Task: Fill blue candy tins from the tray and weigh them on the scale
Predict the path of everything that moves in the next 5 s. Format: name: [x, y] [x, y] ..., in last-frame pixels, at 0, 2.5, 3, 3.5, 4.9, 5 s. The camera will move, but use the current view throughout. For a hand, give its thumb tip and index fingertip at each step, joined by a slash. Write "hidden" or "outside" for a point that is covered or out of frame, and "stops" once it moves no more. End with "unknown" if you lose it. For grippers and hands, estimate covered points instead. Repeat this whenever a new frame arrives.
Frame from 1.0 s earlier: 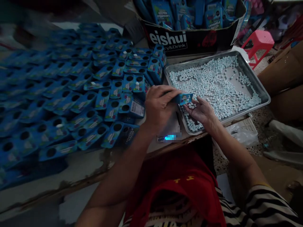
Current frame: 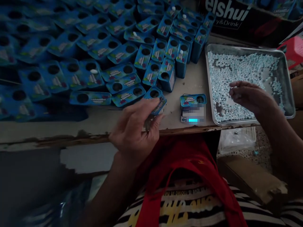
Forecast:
blue candy tin: outside outside [73, 96] [164, 103] [201, 102] [201, 102]
left hand: [163, 116]/[160, 99] outside unknown

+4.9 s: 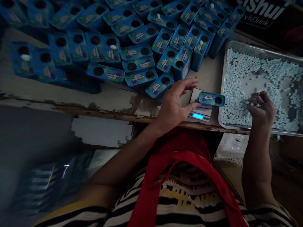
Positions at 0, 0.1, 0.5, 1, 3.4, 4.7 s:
blue candy tin: [210, 100] [210, 100] [210, 100] [225, 95] hidden hidden
blue candy tin: [24, 60] [24, 60] [24, 60] [24, 60] outside [210, 101]
left hand: [201, 104]/[197, 82] [205, 105]/[200, 82] [211, 107]/[207, 94] [221, 94]/[232, 92] outside [192, 103]/[193, 86]

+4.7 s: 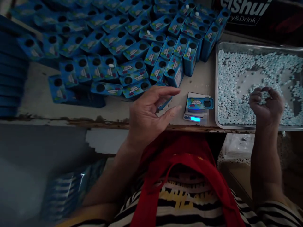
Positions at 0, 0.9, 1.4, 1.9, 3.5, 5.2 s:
blue candy tin: [200, 104] [200, 104] [200, 105] [220, 83] [147, 86] hidden
left hand: [183, 108]/[181, 92] [200, 113]/[191, 93] [200, 114]/[197, 96] [222, 97]/[230, 100] [174, 107]/[159, 75] unknown
right hand: [267, 88]/[266, 93] [257, 78]/[249, 91] [241, 90]/[235, 89] [246, 85]/[230, 88] [251, 96]/[249, 93] [257, 108]/[261, 110]

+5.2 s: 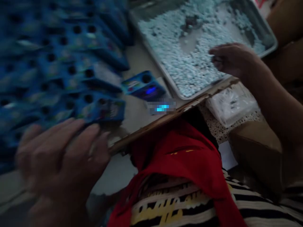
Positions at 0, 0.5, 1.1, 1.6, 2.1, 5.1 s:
right hand: [209, 56]/[210, 54] [194, 43]/[197, 37] [210, 58]/[209, 57] [171, 56]/[186, 59] [133, 56]/[152, 54] [187, 90]/[173, 66]

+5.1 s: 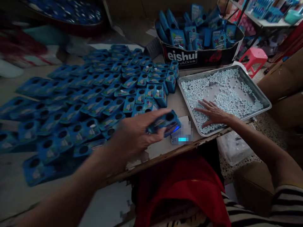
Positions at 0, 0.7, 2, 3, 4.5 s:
blue candy tin: [164, 124] [175, 127] [177, 127] [174, 126] [174, 126]
left hand: [162, 126]/[167, 111] [156, 139]/[153, 122] [178, 135]/[168, 123] [161, 140]/[153, 132] [171, 136]/[161, 122]
right hand: [202, 127]/[195, 109] [211, 96]/[214, 99] [184, 121]/[180, 123] unknown

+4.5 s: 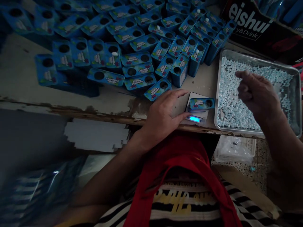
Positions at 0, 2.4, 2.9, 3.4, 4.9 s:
blue candy tin: [179, 70] [184, 74] [200, 102] [202, 103] [215, 105]
right hand: [234, 73]/[233, 81] [194, 84]/[196, 86] [209, 110]/[208, 107] [231, 108]/[233, 109] [231, 94]/[226, 97]

